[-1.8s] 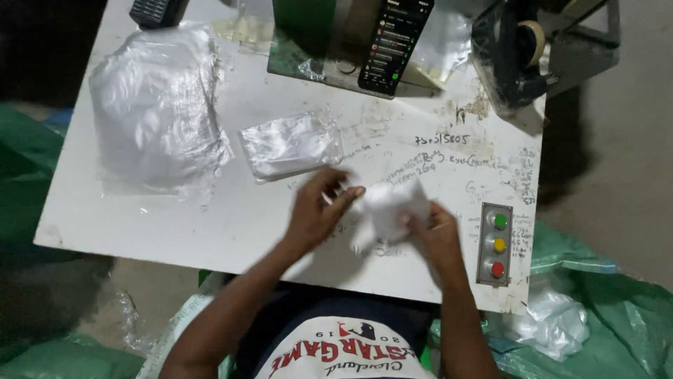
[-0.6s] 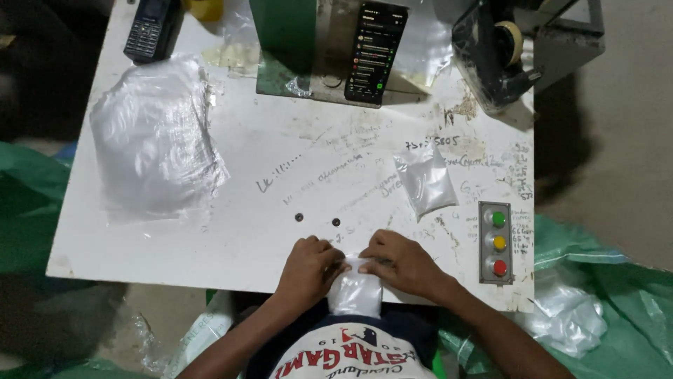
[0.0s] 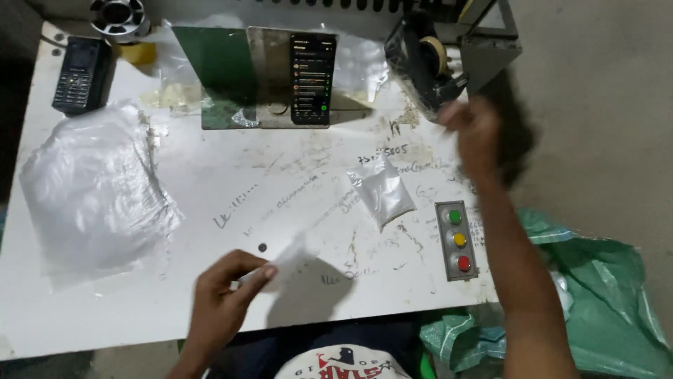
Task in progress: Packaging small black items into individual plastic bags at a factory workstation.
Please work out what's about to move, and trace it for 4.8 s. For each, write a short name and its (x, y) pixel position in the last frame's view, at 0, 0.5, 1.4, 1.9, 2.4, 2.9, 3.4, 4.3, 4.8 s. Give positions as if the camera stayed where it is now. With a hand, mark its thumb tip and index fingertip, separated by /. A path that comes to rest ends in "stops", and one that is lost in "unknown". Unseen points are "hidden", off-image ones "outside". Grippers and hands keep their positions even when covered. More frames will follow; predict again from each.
small packet of clear bags: (276, 263) (263, 242) (342, 271) (390, 214) hidden hidden hidden hidden hidden
left hand: (275, 271)/(273, 274) (278, 260)/(275, 258) (324, 242)/(330, 240) (319, 261)/(321, 251) (318, 264)/(317, 256) (313, 307)/(309, 289) unknown
right hand: (457, 115)/(438, 123) (463, 87)/(466, 98) (352, 263)/(354, 243) (394, 220)/(398, 210) (540, 316)/(555, 314) (347, 163)/(347, 160) (340, 162)/(340, 161) (379, 119)/(382, 113) (359, 26)/(377, 48)

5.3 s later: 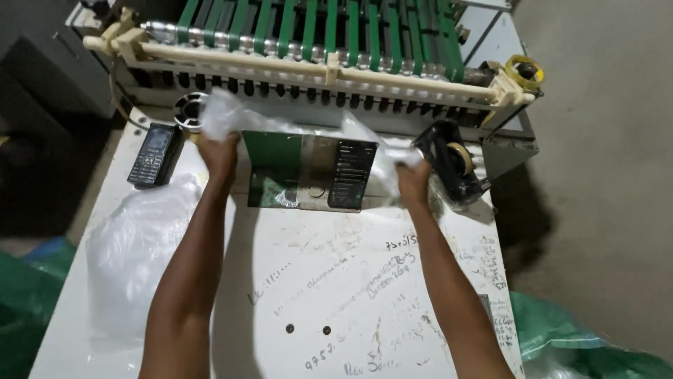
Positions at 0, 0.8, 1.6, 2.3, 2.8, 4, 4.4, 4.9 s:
stack of small clear bags: (226, 116) (352, 363) (328, 312) (333, 331) (355, 339) (407, 340) (358, 333) (346, 296)
stack of small clear bags: (391, 160) (425, 245) stops
clear plastic wrapper bag: hidden hidden hidden hidden (146, 287) (350, 328) (351, 322) (346, 295)
left hand: (234, 129)/(213, 120) (331, 332)/(336, 332) (318, 309)/(301, 286) (322, 322)/(318, 312) (126, 299)/(122, 302) (336, 325)/(334, 318) (332, 328)/(336, 314) (358, 320)/(361, 319)
right hand: (394, 166)/(398, 152) (354, 330)/(355, 317) (341, 362)/(357, 292) (337, 337)/(336, 318) (361, 341)/(356, 326) (408, 338)/(414, 319) (373, 350)/(365, 329) (369, 319)/(359, 310)

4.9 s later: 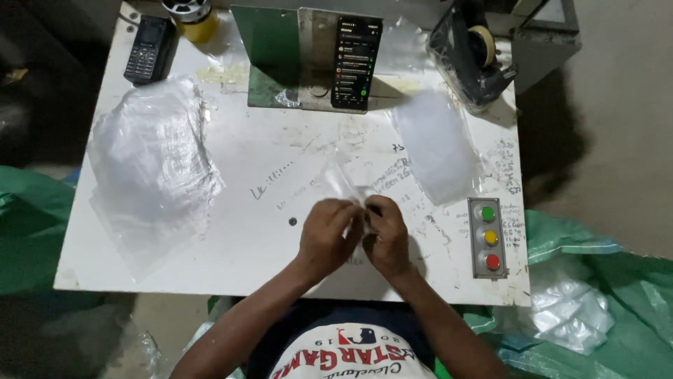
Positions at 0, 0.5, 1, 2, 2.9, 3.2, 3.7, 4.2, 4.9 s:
stack of small clear bags: (346, 192) (331, 198) (308, 219) (262, 181) stops
stack of small clear bags: (436, 146) (436, 146) (436, 146) (428, 150) (363, 222) (356, 216) (347, 223) (377, 217) (492, 224)
clear plastic wrapper bag: (346, 192) (331, 198) (308, 219) (262, 181) stops
clear plastic wrapper bag: hidden hidden hidden hidden hidden hidden hidden (152, 194) (378, 230)
left hand: (358, 215)/(360, 212) (358, 242)/(361, 241) (303, 236)/(304, 207) (333, 211)/(321, 187) (347, 240)/(352, 239) (336, 206)/(333, 192) (335, 220)/(336, 219) (147, 214)/(132, 218) (349, 211)/(360, 219)
right hand: (370, 218)/(359, 208) (356, 216)/(349, 223) (333, 195)/(327, 170) (422, 153)/(439, 136) (376, 247)/(372, 235) (358, 257)/(367, 205) (348, 240)/(356, 218) (378, 226)/(387, 208) (477, 231)/(504, 224)

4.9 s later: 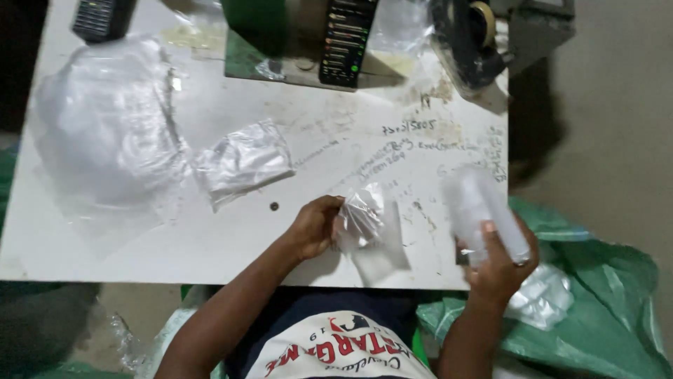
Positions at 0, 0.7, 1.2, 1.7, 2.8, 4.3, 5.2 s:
stack of small clear bags: (485, 217) (411, 234) (372, 229) (355, 190) (350, 219) (337, 278) (353, 224)
clear plastic wrapper bag: (368, 219) (345, 209) (369, 211) (353, 188) (351, 217) (337, 276) (354, 223)
left hand: (339, 199)/(349, 206) (334, 219)/(328, 218) (337, 214)/(349, 198) (365, 212)/(368, 209) (352, 233)/(350, 200) (331, 252)/(326, 245) (353, 260)/(361, 230)
right hand: (470, 224)/(497, 217) (408, 241)/(415, 219) (383, 237)/(367, 225) (368, 212)/(369, 211) (397, 194)/(398, 173) (346, 253)/(350, 247) (360, 197)/(363, 160)

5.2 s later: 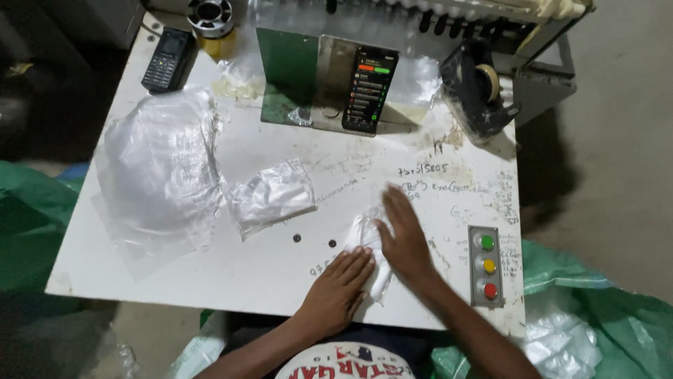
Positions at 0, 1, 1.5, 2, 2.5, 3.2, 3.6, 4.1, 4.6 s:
stack of small clear bags: (272, 197) (272, 197) (272, 197) (272, 197) (272, 197) (272, 197) (365, 249) (351, 282) (347, 309)
stack of small clear bags: (368, 256) (360, 306) (354, 297) (344, 259) (347, 255) (371, 257) (416, 206) stops
clear plastic wrapper bag: (272, 197) (272, 197) (272, 197) (272, 197) (272, 197) (272, 197) (365, 249) (351, 282) (347, 309)
clear plastic wrapper bag: (368, 256) (360, 306) (354, 297) (344, 259) (347, 255) (371, 257) (416, 206) stops
left hand: (366, 292)/(375, 263) (356, 280)/(351, 281) (355, 276)/(351, 277) (343, 270)/(343, 256) (354, 268)/(355, 255) (347, 241)/(343, 227) (336, 242)/(342, 241) (343, 261)/(339, 243) (337, 280)/(333, 280)
right hand: (375, 231)/(379, 197) (368, 282)/(372, 279) (396, 265)/(387, 263) (508, 95)/(499, 112) (489, 175)/(488, 175) (378, 260)/(388, 243) (359, 269)/(375, 233) (357, 260)/(359, 242) (351, 279)/(357, 276)

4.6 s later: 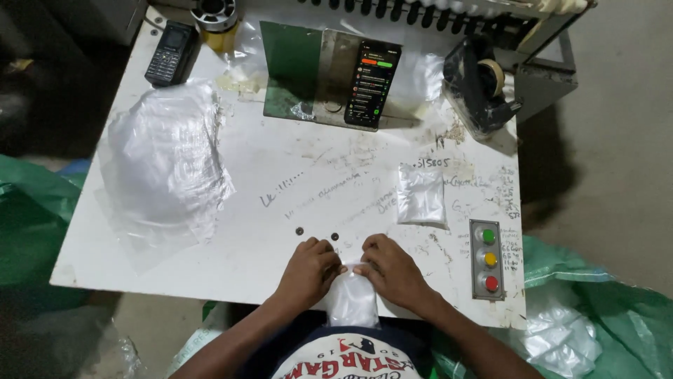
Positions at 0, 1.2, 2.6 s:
stack of small clear bags: (352, 296) (332, 224) (650, 357)
stack of small clear bags: (421, 194) (421, 194) (656, 354)
clear plastic wrapper bag: (352, 296) (332, 224) (650, 357)
clear plastic wrapper bag: (421, 194) (421, 194) (656, 354)
left hand: (342, 268)/(337, 268) (347, 237)/(351, 237) (368, 243)/(369, 230)
right hand: (356, 266)/(362, 264) (466, 166)/(463, 171) (587, 356)/(620, 341)

